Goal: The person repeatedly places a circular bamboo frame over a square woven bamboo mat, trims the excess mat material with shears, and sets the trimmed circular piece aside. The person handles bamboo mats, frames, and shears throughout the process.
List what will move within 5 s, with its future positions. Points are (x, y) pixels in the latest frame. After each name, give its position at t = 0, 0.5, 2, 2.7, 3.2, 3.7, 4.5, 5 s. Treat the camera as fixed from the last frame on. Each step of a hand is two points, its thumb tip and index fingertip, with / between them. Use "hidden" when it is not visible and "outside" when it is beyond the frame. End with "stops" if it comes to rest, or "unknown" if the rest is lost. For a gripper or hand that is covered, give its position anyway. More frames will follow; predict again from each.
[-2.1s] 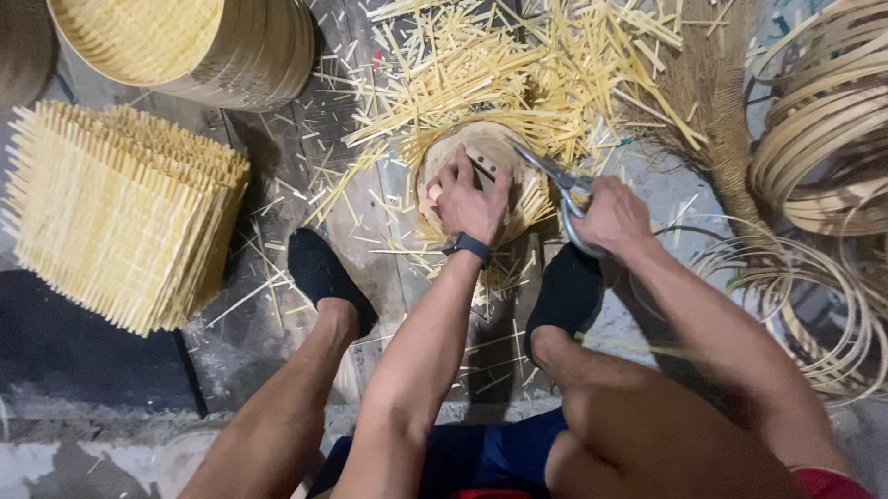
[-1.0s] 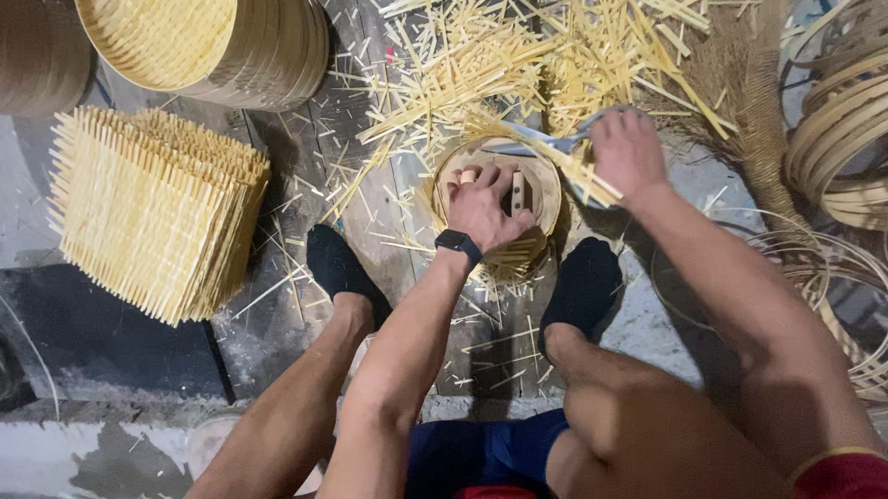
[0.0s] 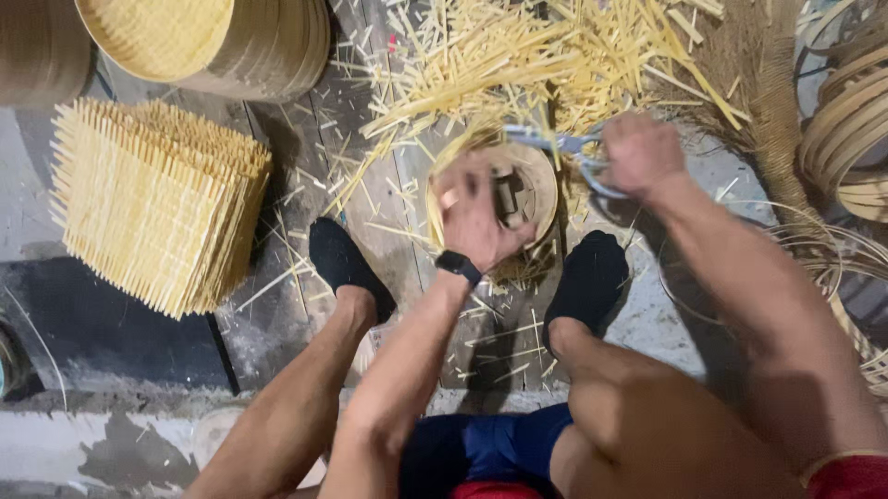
large metal shears: (572, 144) (586, 143) (564, 145) (566, 148) (594, 130) (589, 146) (643, 101) (643, 101)
round wooden mold with handle: (502, 191) (502, 190) (500, 190) (502, 198) (499, 199) (497, 203) (508, 217) (512, 215)
round woven bamboo tray: (499, 191) (499, 190) (500, 190) (502, 198) (499, 199) (497, 203) (508, 217) (512, 215)
left hand: (529, 223)/(481, 163) (505, 229)/(479, 154) (520, 226)/(465, 164) (496, 249)/(506, 163) (480, 244)/(513, 174) (483, 246)/(521, 185) (494, 162)/(480, 156) (455, 207)/(450, 212)
right hand: (602, 163)/(618, 147) (616, 153)/(631, 136) (595, 163)/(616, 139) (597, 158)/(620, 129) (620, 145)/(631, 132) (615, 155)/(621, 147) (556, 187)/(565, 180) (566, 216)/(567, 216)

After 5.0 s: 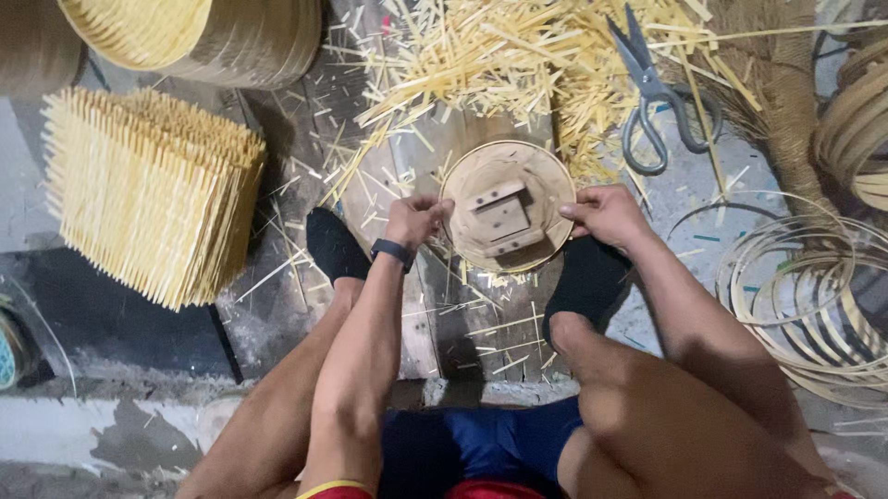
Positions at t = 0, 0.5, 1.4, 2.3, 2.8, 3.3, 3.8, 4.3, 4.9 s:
round wooden mold with handle: (506, 207) (508, 191) (525, 168) (527, 201) (659, 141) (659, 148) (660, 142) (645, 142) (485, 162)
round woven bamboo tray: (506, 207) (508, 191) (510, 155) (474, 173) (479, 170) (457, 107) (159, 7) (150, 12) (175, 38)
left hand: (448, 200)/(444, 205) (447, 209)/(458, 213) (470, 235)/(460, 198) (416, 163)/(429, 179) (433, 237)/(422, 215) (388, 197)/(406, 172) (176, 63)/(190, 44) (190, 60)/(157, 22) (386, 183)/(377, 168)
right hand: (561, 207)/(563, 207) (569, 204)/(557, 202) (531, 202)/(548, 166) (559, 195)/(552, 198) (627, 161)/(667, 127) (624, 162)/(678, 132) (627, 164)/(681, 131) (635, 144)/(660, 125) (526, 169)/(522, 164)

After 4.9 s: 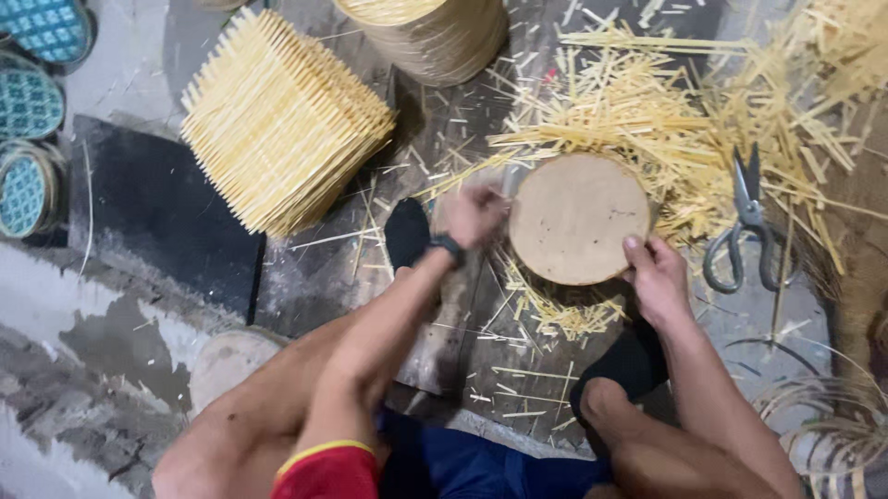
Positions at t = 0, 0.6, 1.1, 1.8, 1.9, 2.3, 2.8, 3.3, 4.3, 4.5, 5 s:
round woven bamboo tray: (395, 4) hidden hidden outside outside outside hidden hidden outside stops
tall stack of round bamboo trays: (430, 33) (430, 33) (430, 33) outside outside outside outside stops
square woven bamboo mat: (271, 119) (268, 109) (484, 167) (590, 216) (592, 212) (593, 209) (600, 200) (595, 207) (608, 236) stops
left hand: (496, 198)/(491, 182) (294, 166)/(294, 171) (477, 240)/(489, 217) (464, 82)/(427, 66) (464, 76)/(431, 62) (482, 21)/(441, 2) (533, 207)/(525, 196) (520, 214)/(509, 204) (488, 176)/(475, 155) (512, 189)/(504, 164) (723, 243)/(749, 169)
right hand: (632, 240)/(625, 234) (652, 269)/(639, 273) (683, 245)/(649, 244) (640, 248)/(645, 237) (640, 246)/(646, 235) (641, 245)/(649, 235) (645, 236)/(655, 229) (639, 241)/(653, 236) outside outside outside

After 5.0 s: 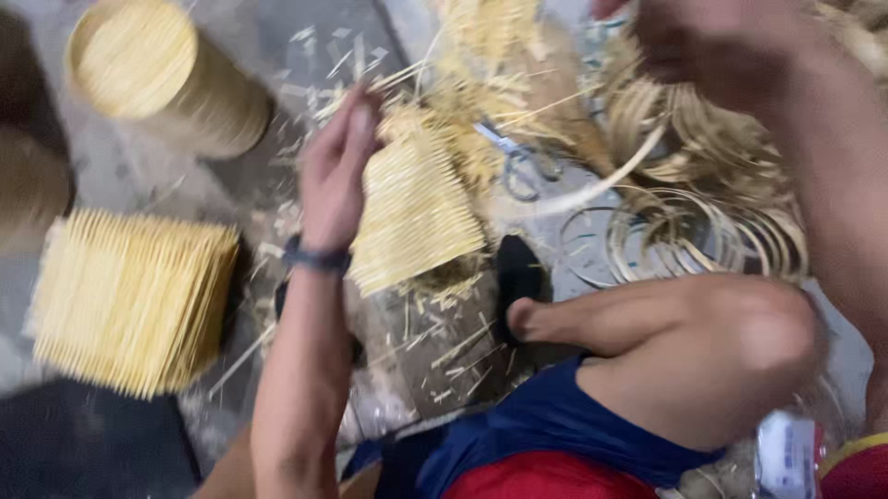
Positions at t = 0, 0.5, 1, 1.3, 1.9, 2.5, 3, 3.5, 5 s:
square woven bamboo mat: (413, 208) (413, 208) (413, 208) (413, 208) (413, 208) (413, 208) (396, 184) (404, 180) (402, 206)
thin bamboo hoop: (576, 125) (404, 195) (384, 177) (392, 203) (397, 206) (403, 210) (407, 202) (411, 198) (408, 214)
left hand: (363, 122)/(358, 86) (305, 173)/(320, 194) (297, 188)/(310, 183) (331, 217)/(327, 212) (344, 225)/(338, 225) (348, 224)/(345, 227) (358, 179)/(346, 166) (375, 157)/(374, 162) (358, 211)/(364, 209)
right hand: (644, 36)/(613, 41) (429, 98)/(455, 131) (435, 145)/(434, 129) (437, 173)/(442, 164) (443, 181)/(447, 176) (447, 186)/(453, 179) (399, 246)/(392, 206) (398, 247)/(397, 226) (363, 158)/(374, 139)

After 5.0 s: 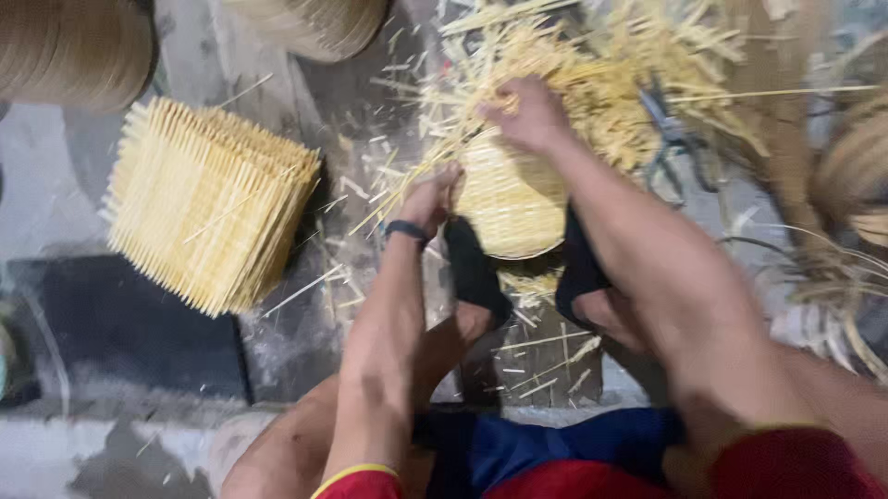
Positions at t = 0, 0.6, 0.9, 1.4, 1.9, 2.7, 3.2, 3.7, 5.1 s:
large metal shears: (672, 136) (672, 136) (672, 136) (672, 136) (672, 136) (672, 136) (666, 179) (611, 162) (599, 148)
square woven bamboo mat: (511, 187) (536, 187) (517, 189) (532, 185) (515, 177) (526, 186) (523, 182) (527, 185) (531, 183)
thin bamboo hoop: (511, 191) (533, 186) (514, 189) (531, 187) (515, 178) (520, 190) (519, 185) (523, 187) (531, 186)
left hand: (453, 170)/(460, 168) (498, 239)/(508, 224) (497, 225)/(474, 190) (477, 228)/(449, 187) (427, 197)/(404, 178) (539, 224)/(512, 155) (523, 224)/(517, 154) (558, 204)/(512, 154) (559, 207)/(524, 170)
right hand: (480, 114)/(498, 90) (647, 190)/(664, 169) (647, 190)/(674, 159) (528, 246)/(494, 166) (518, 211)/(490, 169) (651, 174)/(693, 139) (645, 223)/(672, 215) (614, 184)/(638, 173) (602, 170)/(626, 148)

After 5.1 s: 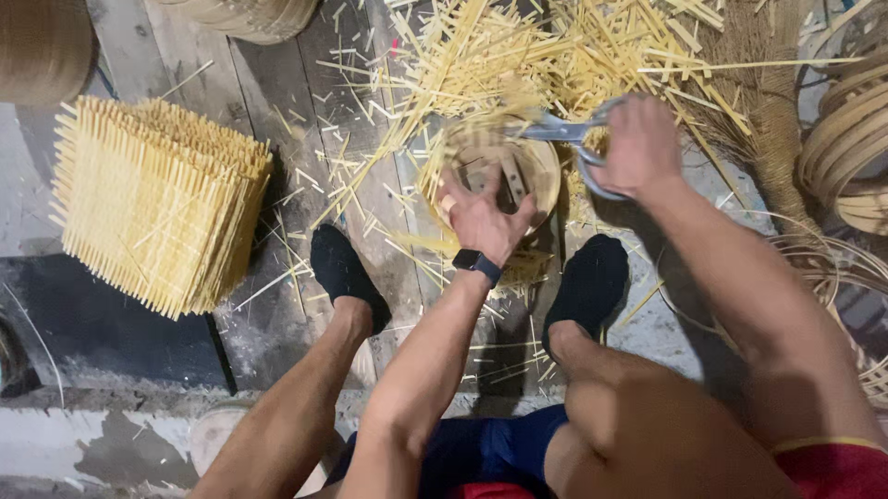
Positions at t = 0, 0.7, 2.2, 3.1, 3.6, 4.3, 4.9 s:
large metal shears: (574, 132) (613, 152) (574, 140) (620, 183) (608, 163) (593, 137) (681, 81)
round wooden mold with handle: (499, 177) (495, 187) (502, 191) (502, 191) (498, 192) (501, 203) (516, 206)
square woven bamboo mat: (497, 177) (492, 187) (499, 188) (502, 191) (498, 192) (501, 203) (516, 206)
thin bamboo hoop: (499, 177) (495, 187) (502, 191) (502, 191) (498, 192) (501, 203) (516, 206)
left hand: (532, 200)/(492, 160) (522, 216)/(460, 164) (518, 231)/(474, 158) (542, 218)/(525, 171) (532, 232)/(541, 169) (518, 250)/(539, 207) (509, 148)/(505, 138)
right hand: (590, 147)/(619, 120) (622, 172)/(660, 138) (597, 160)/(615, 124) (619, 159)/(625, 127) unknown

